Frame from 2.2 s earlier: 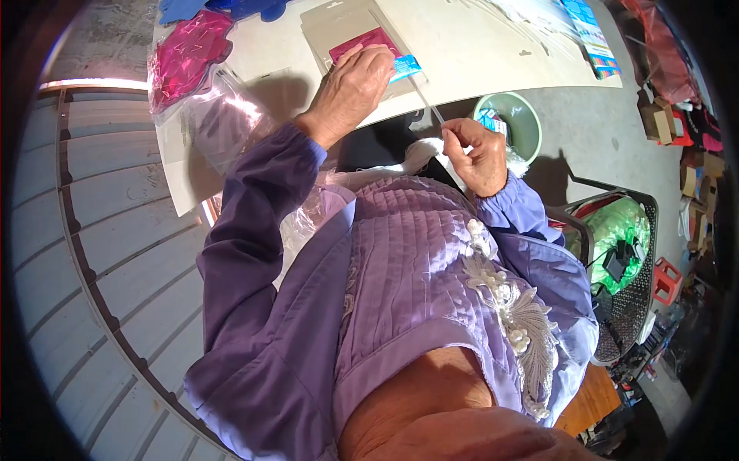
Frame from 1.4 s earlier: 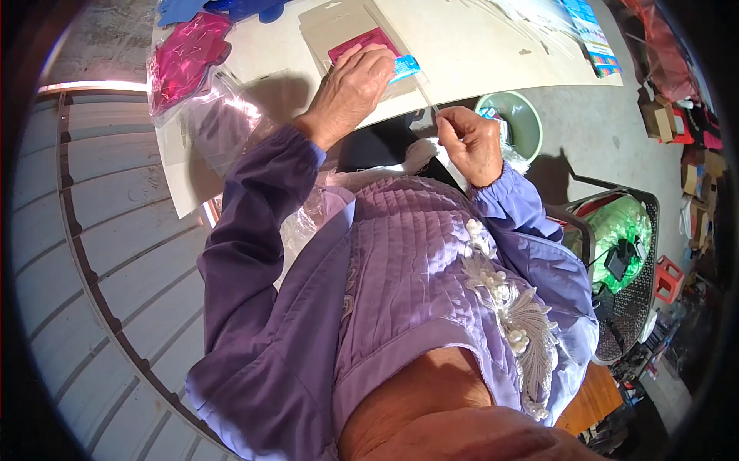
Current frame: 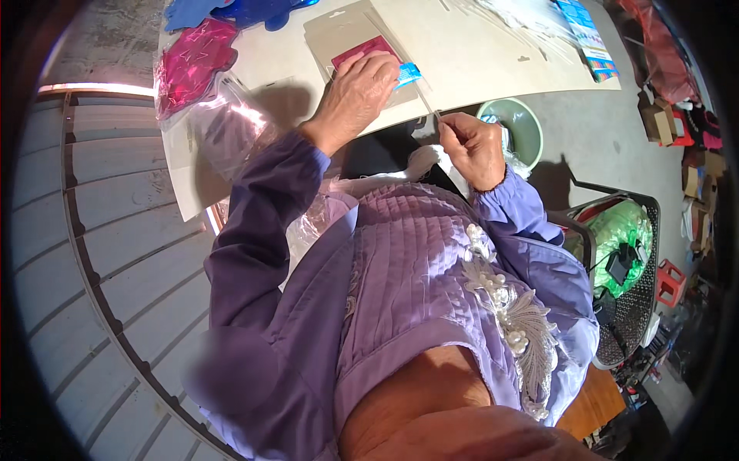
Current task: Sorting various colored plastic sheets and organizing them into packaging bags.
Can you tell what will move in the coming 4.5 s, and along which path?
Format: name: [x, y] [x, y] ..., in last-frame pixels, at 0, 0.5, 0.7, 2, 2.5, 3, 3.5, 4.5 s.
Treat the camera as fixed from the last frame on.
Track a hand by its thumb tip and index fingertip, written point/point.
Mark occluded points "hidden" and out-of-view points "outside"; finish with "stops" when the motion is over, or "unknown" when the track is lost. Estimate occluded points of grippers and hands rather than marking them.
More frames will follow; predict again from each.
thin translucent straw: [416, 84] [413, 80] [409, 68] [399, 42] [397, 42] stops
left hand: [397, 83]/[396, 71] [398, 83]/[399, 60] [396, 85]/[397, 61] [384, 81]/[395, 70] [383, 79]/[389, 73] [360, 62]/[361, 59] [347, 90]/[339, 90] [344, 89]/[327, 83]
right hand: [447, 125]/[445, 123] [440, 127]/[438, 116] [436, 121]/[433, 109] [488, 51]/[483, 34] [422, 87]/[417, 76] [414, 76]/[417, 74] [406, 74]/[411, 72] [407, 67]/[421, 55]

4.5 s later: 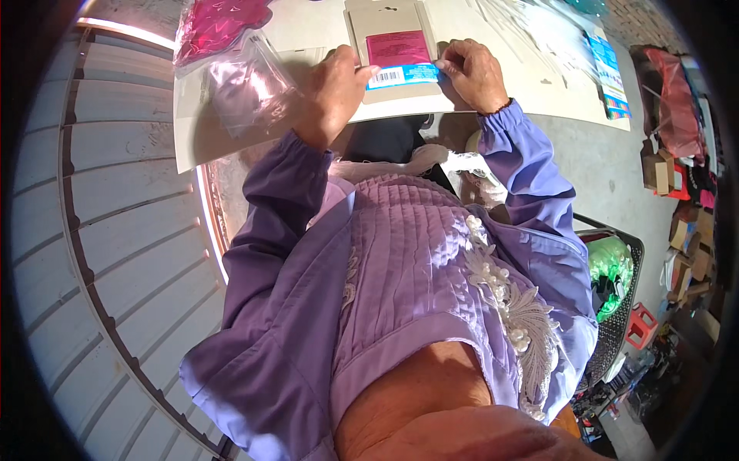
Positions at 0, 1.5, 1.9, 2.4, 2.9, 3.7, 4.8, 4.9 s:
clear packet with card, pink foil and blue label: [394, 41] [423, 38] [432, 36] [417, 42] [413, 90] [419, 124] stops
thin translucent straw: [428, 35] [463, 33] [489, 33] [469, 33] [459, 63] [458, 93] stops
left hand: [370, 72]/[353, 63] [382, 73]/[378, 70] [403, 77]/[387, 95] [413, 76]/[409, 80] [376, 24]/[374, 31] [429, 41]/[418, 54] [424, 35]/[415, 40] [424, 35]/[415, 39]
right hand: [435, 65]/[449, 56] [483, 70]/[479, 79] [465, 76]/[449, 86] [477, 78]/[457, 95] [462, 112]/[465, 132] [478, 136]/[477, 152] [477, 141]/[478, 152] [475, 143]/[475, 152]

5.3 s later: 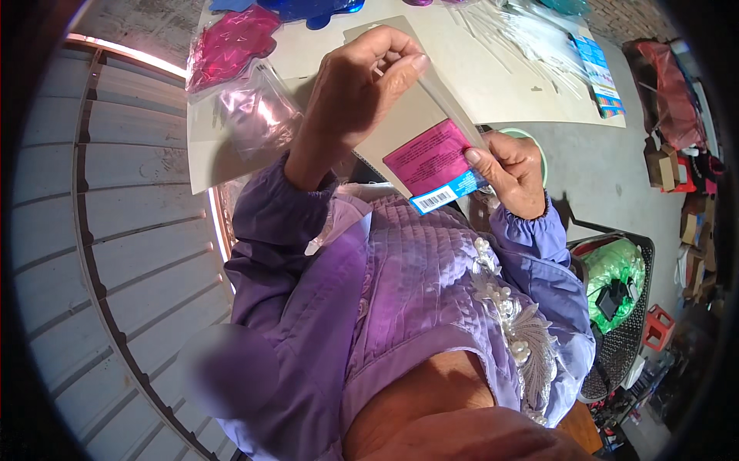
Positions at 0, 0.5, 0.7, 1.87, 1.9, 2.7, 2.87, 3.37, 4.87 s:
clear packet with card, pink foil and blue label: [412, 141] [412, 143] [413, 142] [438, 142] [445, 138] [539, 177] [498, 161] stops
thin translucent straw: [446, 108] [438, 109] [441, 106] [478, 104] [484, 102] hidden hidden hidden hidden
left hand: [417, 55]/[412, 58] [410, 55]/[402, 60] [400, 48]/[398, 59] [412, 90]/[398, 97] [410, 90]/[396, 99] [389, 138]/[392, 145] [371, 136]/[374, 142] [247, 144]/[240, 137] [229, 92]/[226, 79]
right hand: [469, 155]/[470, 163] [466, 158]/[474, 169] [468, 157]/[474, 165] [493, 153]/[494, 168] [495, 153]/[496, 167] [555, 181]/[550, 187] [544, 186]/[551, 185] [469, 92]/[466, 96] [540, 81]/[539, 71]

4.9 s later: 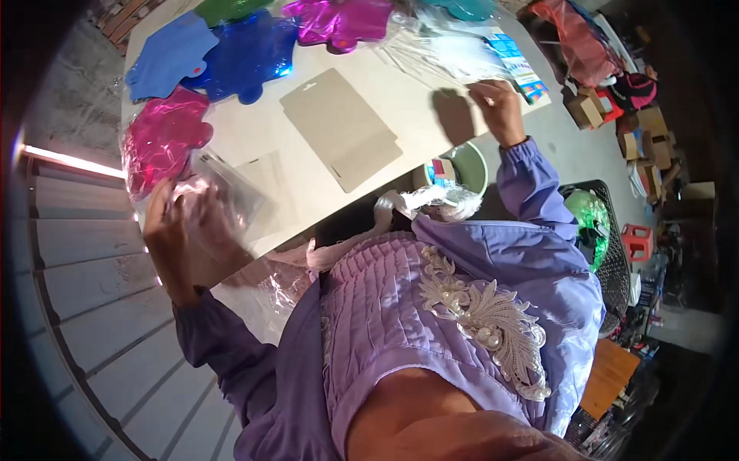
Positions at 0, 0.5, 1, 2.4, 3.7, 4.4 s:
pink star-shaped foil sheet: [165, 136] [165, 136] [165, 136] [153, 149] [155, 144] [159, 68]
left hand: [181, 196]/[173, 181] [178, 216]/[171, 202] [168, 216]/[160, 208] [211, 156]/[200, 140] [234, 123]/[208, 126] [198, 115]/[193, 118]
right hand: [471, 95]/[467, 87] [465, 68]/[464, 65] [465, 61]/[470, 58] [199, 118]/[201, 115] [187, 117]/[188, 115] outside

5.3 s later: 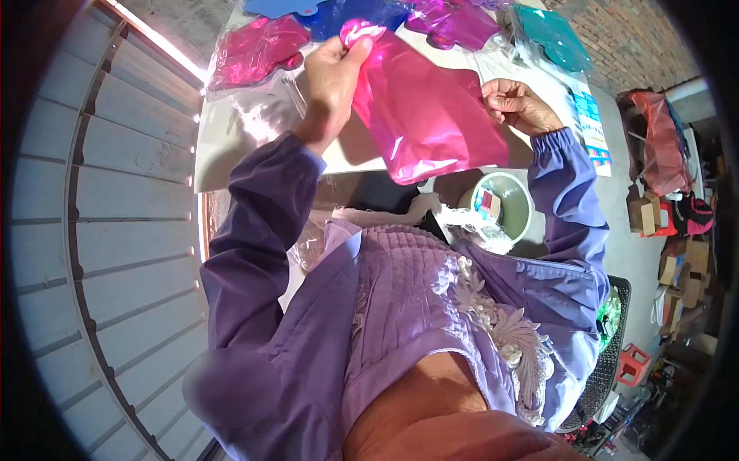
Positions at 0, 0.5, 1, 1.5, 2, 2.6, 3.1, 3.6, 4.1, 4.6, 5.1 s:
pink star-shaped foil sheet: [427, 113] [413, 98] [409, 105] [417, 110] [401, 109] stops
light blue star-shaped foil sheet: [281, 5] [281, 5] [281, 5] [281, 5] [281, 5] outside outside outside outside outside outside
left hand: [372, 40]/[375, 38] [360, 91]/[351, 81] [414, 114]/[408, 81] [383, 89]/[381, 67] [356, 70]/[356, 59] [344, 70]/[349, 59] [308, 19]/[307, 8] [308, 25]/[311, 12] [308, 6]/[305, 14] outside outside
right hand: [494, 97]/[484, 92] [463, 115]/[459, 94] [456, 120]/[450, 98] [388, 53]/[378, 40] [371, 44]/[367, 32] [324, 14]/[322, 8] [318, 7]/outside [318, 8]/[324, 7] outside unknown

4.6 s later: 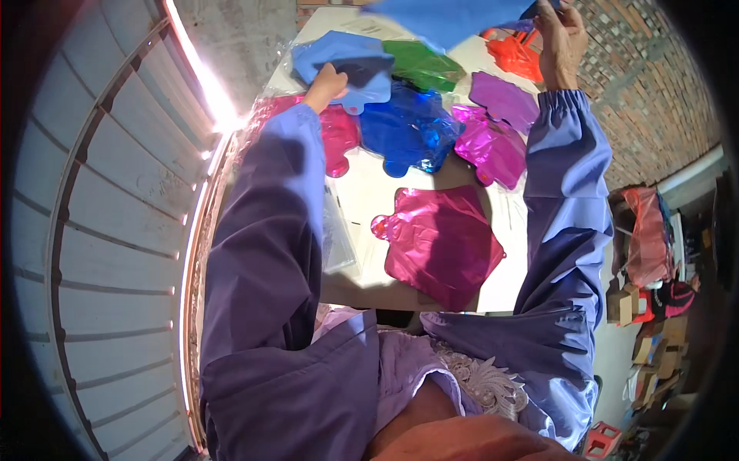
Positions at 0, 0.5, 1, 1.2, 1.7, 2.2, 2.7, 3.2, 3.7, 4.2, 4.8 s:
light blue star-shaped foil sheet: [450, 14] [496, 152] [487, 236] [454, 244] [443, 239] [437, 234] [435, 235] [445, 242] [437, 247] stops
left hand: [347, 69]/[339, 69] [553, 100]/[544, 71] [444, 163]/[440, 158] [406, 194]/[404, 191] [389, 207]/[384, 205] [376, 206]/[374, 215] [374, 209]/[363, 205] [440, 239]/[440, 206] [432, 234]/[432, 206] [409, 198]/[408, 184] [412, 175]/[406, 170]
right hand: [537, 1]/[540, 2] [541, 90]/[552, 80] [544, 217]/[539, 216] [508, 228]/[503, 222] [493, 213]/[494, 196] [484, 208]/[489, 192] [484, 212]/[490, 197] [473, 196]/[473, 185] [423, 162]/[417, 147] [412, 153]/[410, 138] [411, 143]/[415, 137]

